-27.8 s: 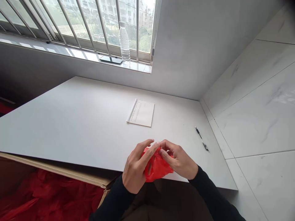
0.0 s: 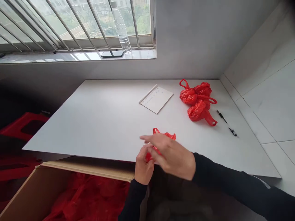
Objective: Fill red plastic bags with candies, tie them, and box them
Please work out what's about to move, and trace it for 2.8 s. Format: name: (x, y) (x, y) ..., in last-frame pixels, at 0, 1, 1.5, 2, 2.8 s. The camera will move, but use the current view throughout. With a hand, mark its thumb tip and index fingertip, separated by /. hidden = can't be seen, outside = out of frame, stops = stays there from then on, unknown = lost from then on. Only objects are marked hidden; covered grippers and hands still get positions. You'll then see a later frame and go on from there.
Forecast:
red plastic bag of candies: (158, 142) (158, 145) (166, 144) (169, 143) (167, 155)
right hand: (153, 157)/(139, 145) (184, 136)/(184, 136) (189, 132)/(188, 133) (193, 140)/(190, 135) (175, 157)/(170, 142)

